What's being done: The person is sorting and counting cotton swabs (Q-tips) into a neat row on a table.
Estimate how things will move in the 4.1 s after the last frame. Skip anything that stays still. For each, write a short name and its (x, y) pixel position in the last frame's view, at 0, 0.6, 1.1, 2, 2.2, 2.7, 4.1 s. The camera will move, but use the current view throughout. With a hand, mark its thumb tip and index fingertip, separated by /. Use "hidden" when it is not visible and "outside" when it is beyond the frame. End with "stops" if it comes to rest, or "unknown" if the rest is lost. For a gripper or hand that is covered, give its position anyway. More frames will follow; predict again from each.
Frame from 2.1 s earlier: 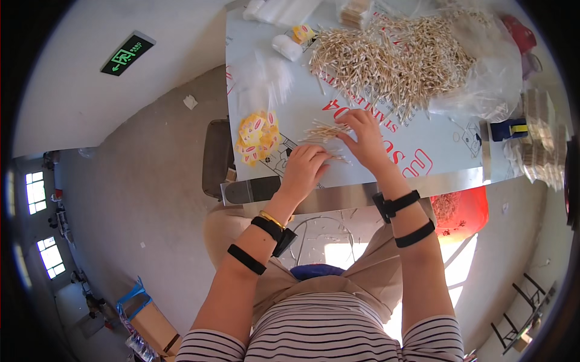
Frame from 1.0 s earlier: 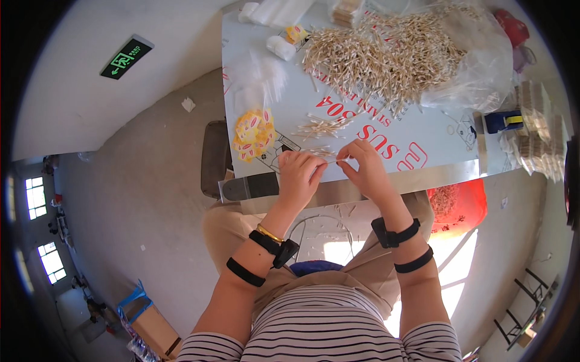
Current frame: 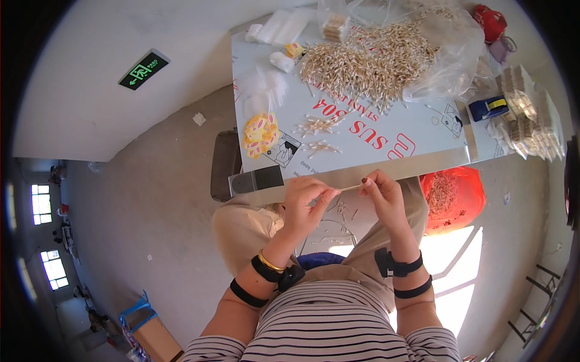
left hand: (334, 193)/(333, 191) (314, 161)/(311, 156) (311, 168)/(310, 166) (314, 164)/(314, 151) (310, 166)/(314, 154) (303, 164)/(304, 153) (301, 143)/(300, 141)
right hand: (363, 181)/(360, 185) (383, 174)/(386, 165) (334, 154)/(334, 147) (340, 152)/(342, 148) (342, 153)/(343, 148) (333, 153)/(333, 149) (337, 139)/(339, 136)

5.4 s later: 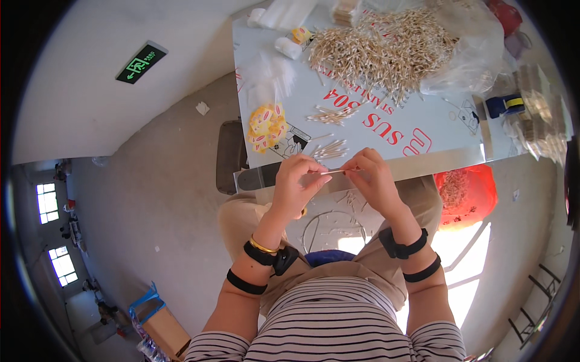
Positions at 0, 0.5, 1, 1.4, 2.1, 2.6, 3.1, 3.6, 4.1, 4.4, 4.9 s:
cotton swab: (333, 171) (345, 185) (367, 179) hidden hidden hidden hidden hidden hidden hidden hidden
left hand: (325, 176)/(321, 172) (333, 190)/(328, 188) (336, 187)/(332, 175) (304, 163)/(301, 158) (321, 150)/(331, 140) (311, 155)/(310, 137) (311, 152)/(311, 140) (313, 151)/(313, 134) (305, 140)/(304, 125) (307, 130)/(304, 117) (307, 144)/(304, 129)
right hand: (349, 173)/(347, 167) (354, 184)/(353, 182) (386, 178)/(384, 175) (457, 189)/(462, 181) (357, 160)/(355, 145) (351, 147)/(346, 132) (336, 126)/(338, 120) (341, 139)/(342, 131) (379, 157)/(381, 152) (381, 160)/(385, 155) (367, 173)/(376, 168)

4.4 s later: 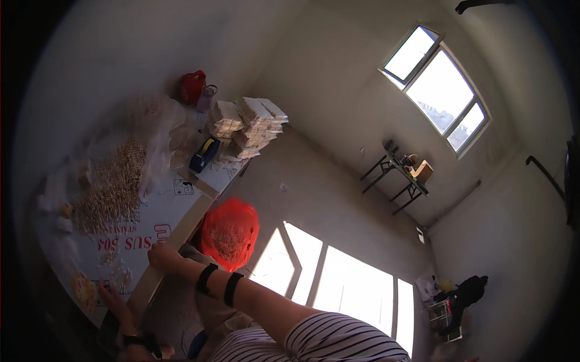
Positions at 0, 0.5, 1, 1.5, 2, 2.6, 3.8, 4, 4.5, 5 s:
cotton swab: hidden hidden hidden hidden hidden hidden (121, 288) (127, 290) (154, 281) hidden
left hand: (108, 285)/(100, 277) (114, 293)/(104, 284) (125, 305)/(112, 297) (121, 294)/(109, 284) (123, 295)/(111, 285) (116, 295)/(110, 289) (118, 294)/(114, 292) (124, 297)/(120, 296) (148, 296)/(137, 292) (125, 282)/(113, 273)
right hand: (153, 265)/(152, 260) (150, 277)/(152, 270) (160, 282)/(156, 275) (134, 273)/(128, 268) (123, 274)/(121, 270) (120, 270)/(119, 268) (127, 285)/(126, 287) (134, 288)/(132, 288) (159, 272)/(157, 272) (194, 239)/(191, 233)

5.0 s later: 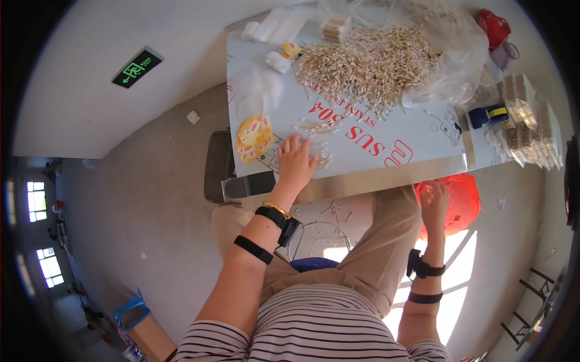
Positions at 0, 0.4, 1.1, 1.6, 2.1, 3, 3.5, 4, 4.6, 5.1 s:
left hand: (315, 157)/(309, 140) (315, 176)/(305, 153) (287, 209)/(274, 191) (288, 223)/(274, 206) (292, 216)/(277, 198) (323, 171)/(314, 148) (309, 175)/(290, 152) (318, 177)/(294, 153) (315, 176)/(291, 154) unknown
right hand: (424, 191)/(427, 183) (344, 137)/(342, 129) (331, 143)/(328, 135) (322, 152)/(324, 132) (323, 172)/(328, 147) (337, 174)/(336, 154) (330, 169)/(335, 143) (323, 175)/(333, 145) (318, 180)/(332, 151) (332, 164)/(331, 160)

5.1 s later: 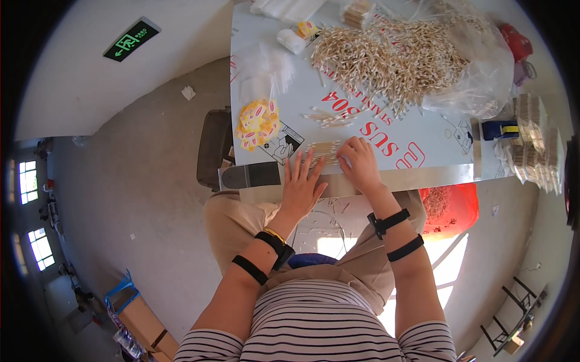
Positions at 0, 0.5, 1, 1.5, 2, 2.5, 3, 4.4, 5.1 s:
cotton swab: hidden hidden (329, 168) (342, 194) (368, 199) hidden hidden hidden hidden
right hand: (343, 159)/(341, 155) (342, 153)/(342, 153) (343, 180)/(341, 170) (350, 191)/(350, 186) (393, 193)/(390, 191) (367, 188)/(372, 185) (350, 162)/(352, 161) (356, 201)/(349, 196) (354, 194)/(356, 191)

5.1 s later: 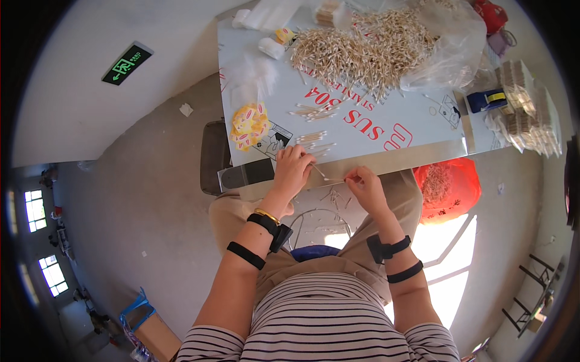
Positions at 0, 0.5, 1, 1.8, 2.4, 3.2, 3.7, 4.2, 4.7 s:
cotton swab: (337, 179) (325, 178) hidden hidden hidden hidden hidden hidden hidden
row of cotton swabs: (314, 143) (314, 143) (314, 149) (314, 149) (317, 150) stops
left hand: (309, 166)/(313, 162) (312, 169)/(310, 168) (300, 151)/(288, 132) (294, 142)/(299, 130) (308, 141)/(309, 138) (309, 144)/(312, 143) (293, 151)/(292, 135) (297, 121)/(303, 105) (296, 117)/(302, 109)
right hand: (348, 180)/(350, 177) (338, 178)/(339, 174) (334, 146)/(335, 127) (339, 162)/(333, 150) (327, 169)/(326, 163) (336, 162)/(336, 153) (338, 146)/(333, 134) (336, 121)/(331, 110) (334, 113)/(333, 109)

